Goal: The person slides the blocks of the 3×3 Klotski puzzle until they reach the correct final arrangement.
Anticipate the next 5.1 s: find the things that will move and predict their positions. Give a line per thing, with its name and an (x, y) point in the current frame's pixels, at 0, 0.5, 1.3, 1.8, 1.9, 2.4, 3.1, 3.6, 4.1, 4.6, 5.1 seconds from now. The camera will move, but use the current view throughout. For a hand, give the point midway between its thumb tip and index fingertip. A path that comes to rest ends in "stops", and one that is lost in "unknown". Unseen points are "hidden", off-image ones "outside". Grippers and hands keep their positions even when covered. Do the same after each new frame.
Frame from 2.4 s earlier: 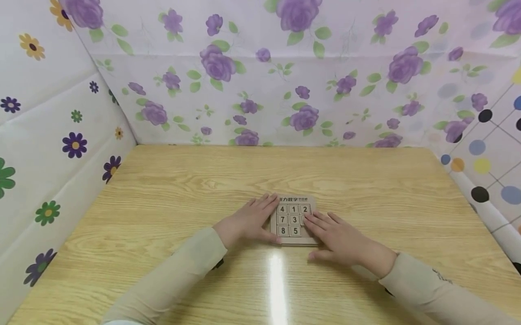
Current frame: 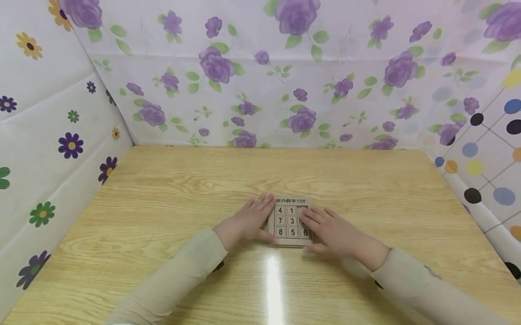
wooden number 1 tile: (291, 210) (291, 210) (303, 211) stops
wooden number 3 tile: (292, 221) (292, 221) (292, 221) (292, 219) (292, 218) (291, 211) stops
wooden number 7 tile: (280, 220) (280, 220) (280, 220) (280, 220) (280, 220) (280, 220) (281, 221) (291, 221) stops
wooden number 8 tile: (281, 232) (281, 232) (281, 232) (281, 232) (281, 232) (281, 232) (281, 232) (281, 232) (281, 232) (281, 227) (281, 221)
right hand: (297, 230) (286, 224) (295, 226) (289, 233) (289, 231) (287, 224) (277, 236) (285, 235) (286, 241) unknown

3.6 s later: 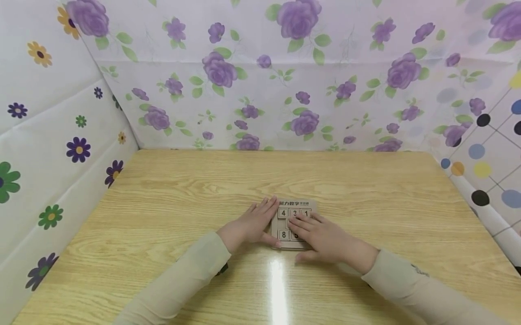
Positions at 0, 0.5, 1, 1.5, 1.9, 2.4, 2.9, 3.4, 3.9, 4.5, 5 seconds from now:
wooden number 5 tile: (296, 236) hidden hidden hidden hidden (295, 234) (284, 235) stops
wooden number 6 tile: hidden hidden hidden hidden hidden hidden hidden hidden (308, 235) (298, 235) (295, 235)
wooden number 8 tile: (284, 235) (284, 235) (284, 229) (284, 224) stops

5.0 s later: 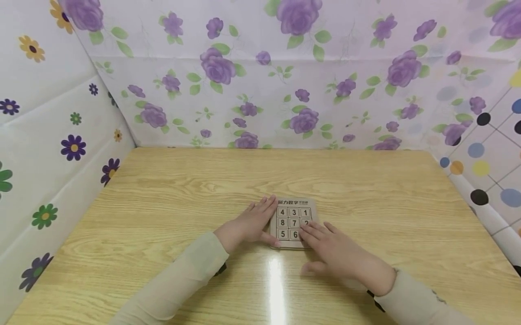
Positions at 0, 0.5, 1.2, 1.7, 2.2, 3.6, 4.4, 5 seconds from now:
wooden number 1 tile: (305, 213) (305, 213) (305, 213) (305, 213) (304, 213) hidden hidden (307, 224)
wooden number 2 tile: (306, 223) (305, 226) (307, 235) stops
wooden number 3 tile: (294, 212) (294, 212) (294, 212) (294, 212) (294, 212) (294, 213) (302, 212) (305, 213)
right hand: (297, 246) (300, 243) (302, 251) (301, 231) (298, 227) (292, 228) (295, 229) (300, 227)

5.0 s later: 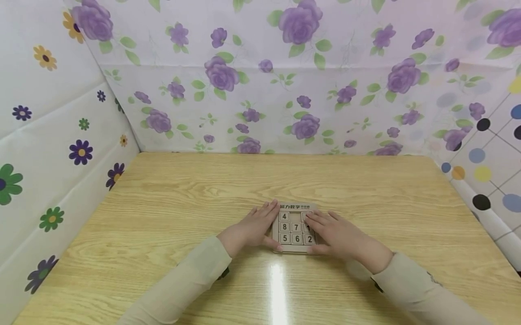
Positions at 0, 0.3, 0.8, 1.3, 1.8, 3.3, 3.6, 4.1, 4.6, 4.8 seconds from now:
wooden number 4 tile: (284, 216) (284, 216) (287, 216) (289, 216) (292, 216) stops
wooden number 8 tile: (284, 227) (284, 227) (284, 227) (284, 227) (284, 227) (285, 225) (285, 220) stops

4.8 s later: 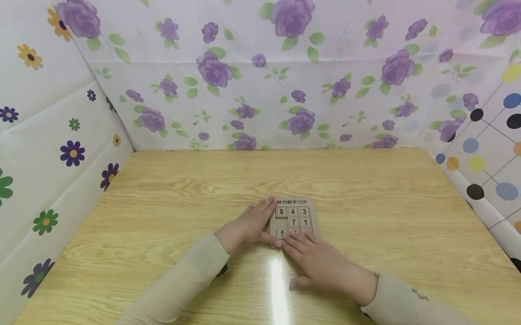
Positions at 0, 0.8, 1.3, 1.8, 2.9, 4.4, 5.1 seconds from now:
wooden number 6 tile: (295, 234) (294, 234) (293, 234) (291, 233) (281, 234) stops
right hand: (281, 260) (279, 247) (285, 252) (285, 254) (282, 250) (293, 249) (301, 238)

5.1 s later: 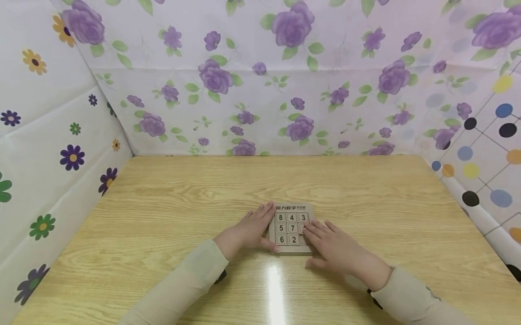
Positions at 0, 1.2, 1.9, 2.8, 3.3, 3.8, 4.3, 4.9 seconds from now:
wooden number 1 tile: (304, 229) (306, 240) stops
wooden number 3 tile: (303, 218) (303, 218) (304, 228) stops
right hand: (300, 244) (297, 236) (298, 243) (298, 240) (292, 235) (290, 234) (293, 233) (300, 232)

